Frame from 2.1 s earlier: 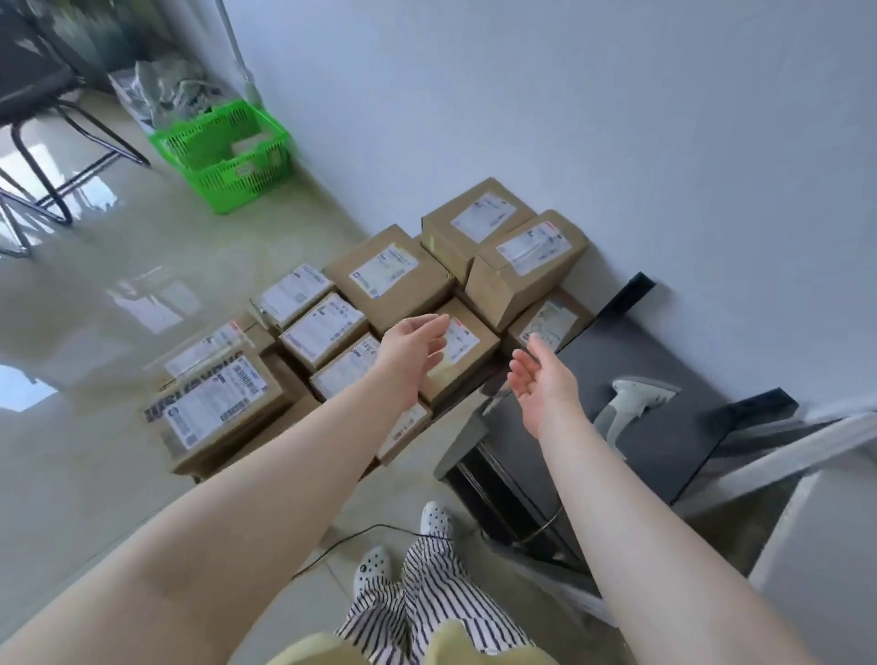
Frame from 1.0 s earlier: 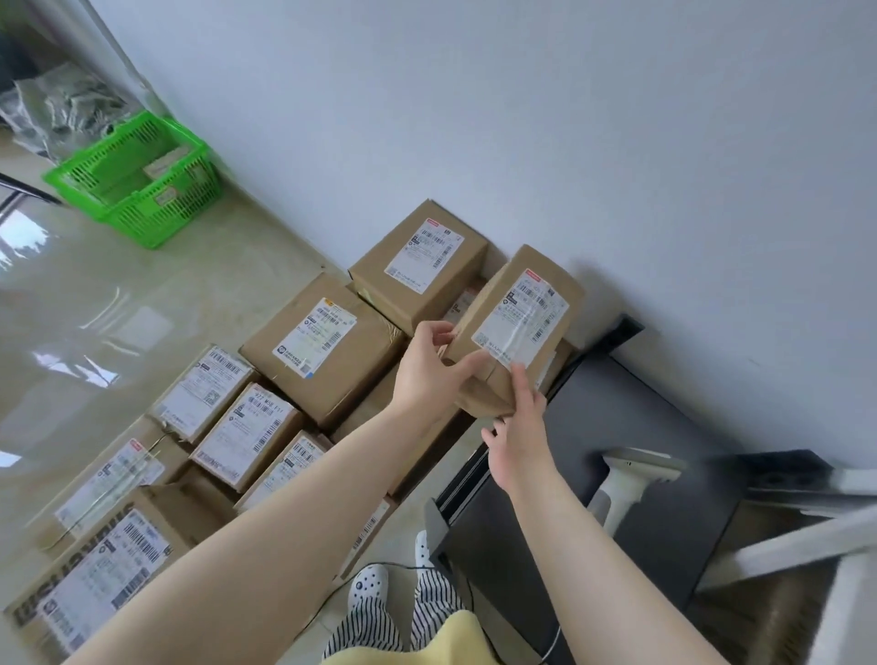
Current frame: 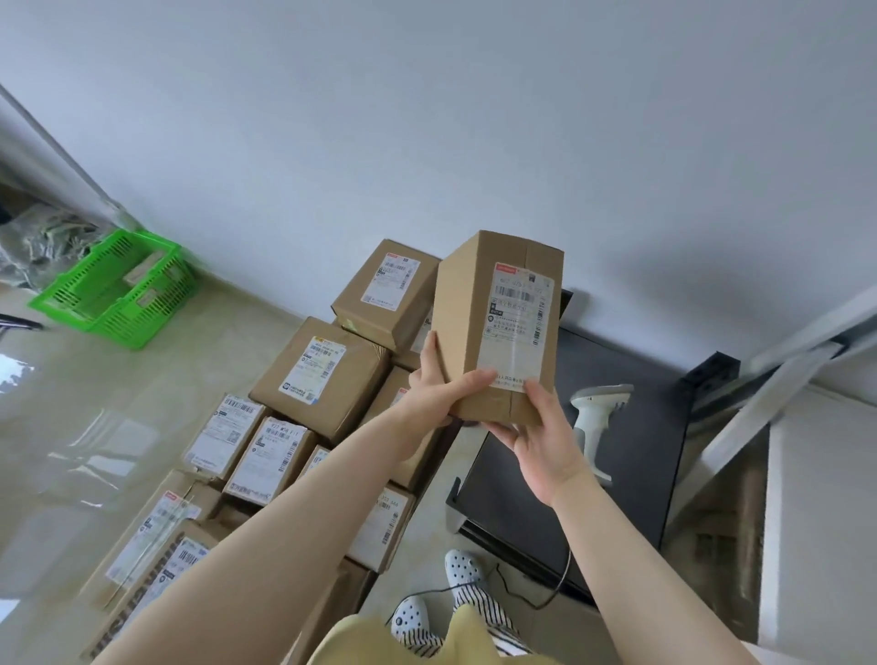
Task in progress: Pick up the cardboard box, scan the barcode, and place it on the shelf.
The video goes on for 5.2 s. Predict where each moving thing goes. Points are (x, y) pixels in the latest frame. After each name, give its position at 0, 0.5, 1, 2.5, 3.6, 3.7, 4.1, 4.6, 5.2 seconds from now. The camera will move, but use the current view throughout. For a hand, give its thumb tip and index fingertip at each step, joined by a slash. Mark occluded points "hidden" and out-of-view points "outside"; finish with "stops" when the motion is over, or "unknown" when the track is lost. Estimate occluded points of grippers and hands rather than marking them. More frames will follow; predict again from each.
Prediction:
tall cardboard box with clear tape over its label: (499, 326) (487, 333) (460, 352) (439, 361) (435, 350) (432, 351) (463, 356) (481, 350) (464, 508)
gray corded barcode scanner: (593, 418) (593, 418) (594, 415) (536, 364) (545, 375) (571, 391) (591, 416) (578, 417) (598, 525)
left hand: (506, 370)/(441, 324) (486, 375)/(432, 340) (459, 390)/(414, 361) (426, 397)/(394, 364) (440, 385)/(388, 357) (435, 386)/(387, 362) (457, 397)/(422, 371) (478, 390)/(434, 364) (461, 571)/(419, 470)
right hand: (526, 377)/(519, 355) (534, 376)/(544, 363) (571, 426)/(615, 427) (540, 376)/(529, 379) (540, 362)/(534, 378) (560, 379)/(566, 393) (579, 412)/(598, 424) (571, 417)/(592, 430) (498, 563)/(490, 491)

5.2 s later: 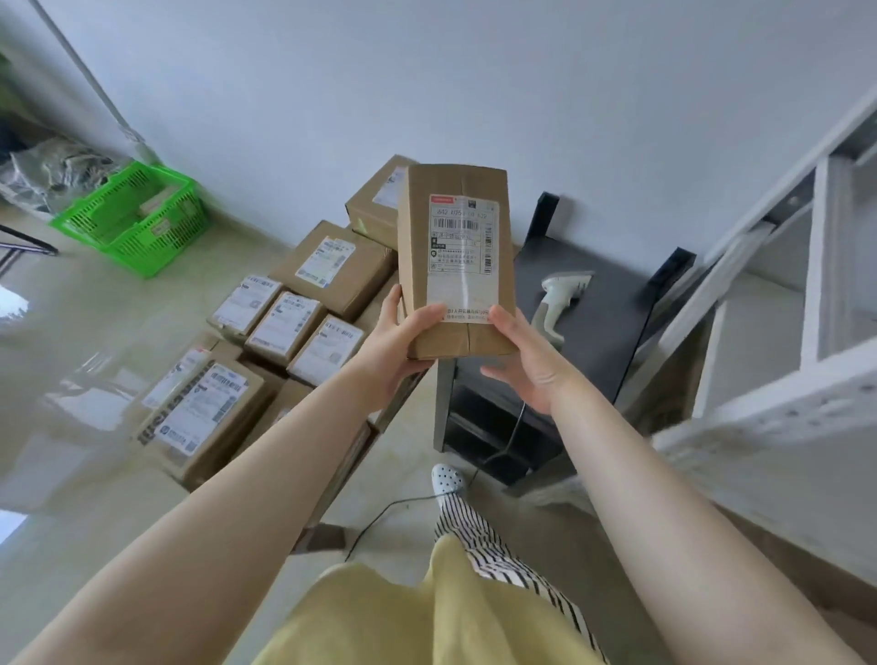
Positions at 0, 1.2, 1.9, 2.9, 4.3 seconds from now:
tall cardboard box with clear tape over its label: (456, 261) outside outside outside outside
left hand: (451, 312)/(421, 280) outside outside outside outside
right hand: (479, 305)/(477, 298) outside outside outside outside

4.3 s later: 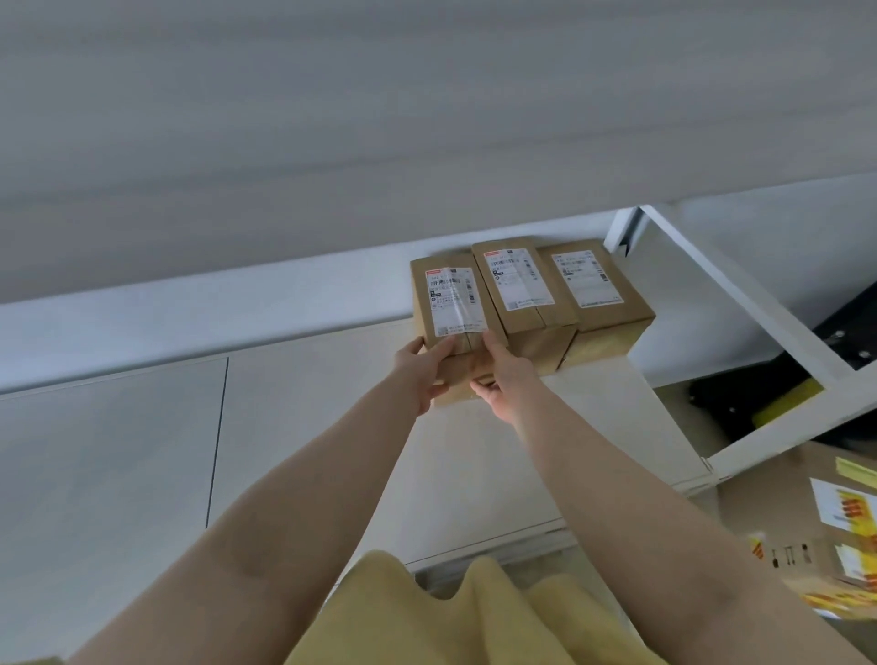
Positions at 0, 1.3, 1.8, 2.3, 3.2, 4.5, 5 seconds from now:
left hand: (458, 338)/(430, 337) (420, 361)/(413, 378) (145, 649)/(133, 642) outside outside outside outside
right hand: (481, 332)/(482, 351) (457, 374)/(457, 392) (260, 522)/(257, 528) outside outside outside outside

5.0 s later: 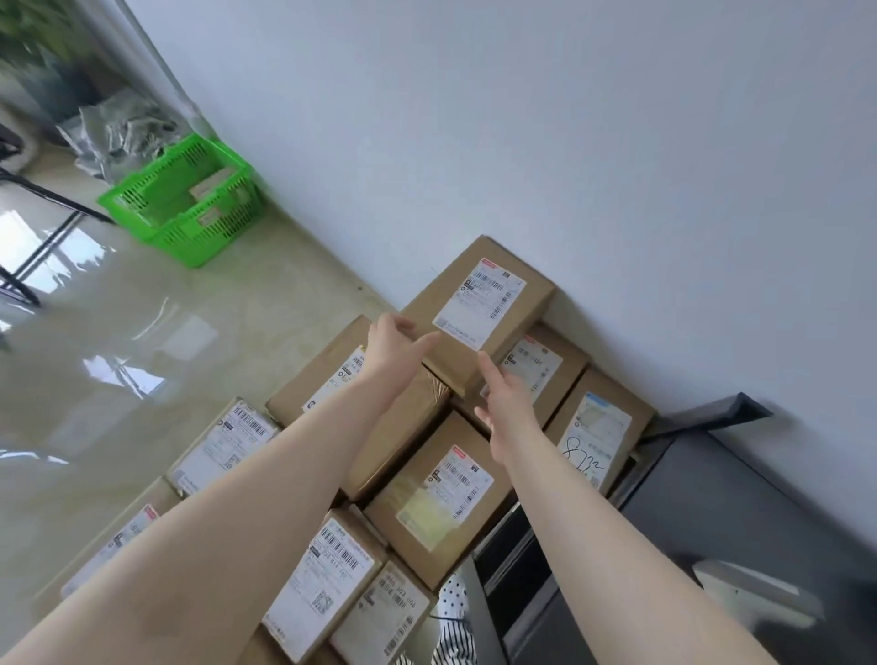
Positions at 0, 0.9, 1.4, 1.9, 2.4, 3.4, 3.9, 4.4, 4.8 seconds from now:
wide cardboard box with white label: (477, 310) (478, 315) (488, 362) (513, 452) (496, 492) (443, 504) (448, 484) stops
gray corded barcode scanner: (751, 598) (751, 598) (751, 598) (751, 598) (730, 617) (627, 650) (614, 603) (614, 605) (719, 588)
left hand: (432, 328)/(413, 322) (434, 333)/(406, 321) (471, 445)/(421, 367) (505, 585)/(434, 431) (482, 645)/(418, 466) (392, 653)/(375, 473) (423, 645)/(372, 459) (428, 637)/(375, 457) (425, 632)/(372, 466)
right hand: (481, 355)/(479, 361) (472, 354)/(488, 357) (515, 445)/(533, 407) (656, 590)/(693, 568) (683, 647)/(754, 664) outside outside/(551, 626) outside/(550, 621) (714, 598)/(721, 602)

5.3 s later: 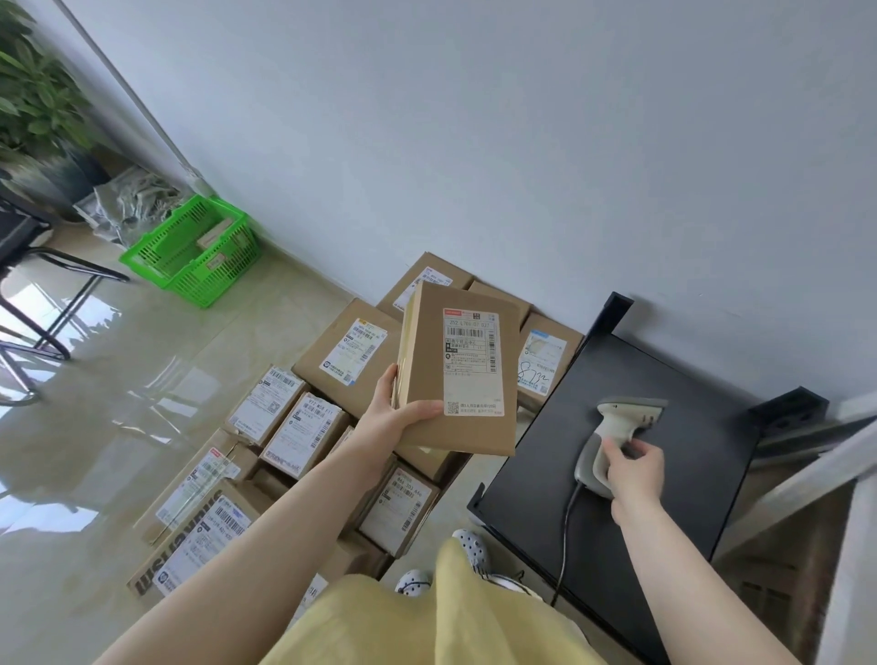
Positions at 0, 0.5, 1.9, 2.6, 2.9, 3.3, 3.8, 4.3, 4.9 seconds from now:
wide cardboard box with white label: (458, 367) (447, 385) outside outside outside outside hidden outside outside
left hand: (446, 410)/(408, 360) (437, 444)/(396, 388) outside unknown
right hand: (608, 437)/(626, 440) (607, 441)/(612, 451) outside unknown

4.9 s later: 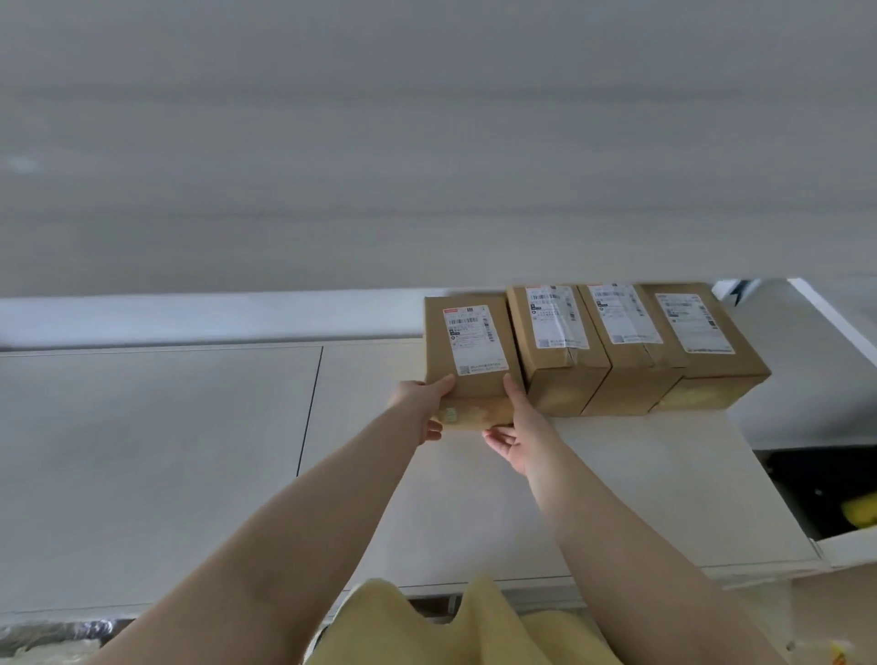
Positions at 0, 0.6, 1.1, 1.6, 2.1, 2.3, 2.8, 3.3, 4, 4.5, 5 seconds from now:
left hand: (457, 377)/(442, 394) (453, 367)/(448, 385) (346, 431)/(354, 430) outside outside outside outside outside outside outside outside
right hand: (498, 376)/(503, 411) (503, 361)/(499, 398) (424, 430)/(418, 443) (57, 560)/(45, 570) outside outside outside outside outside outside outside

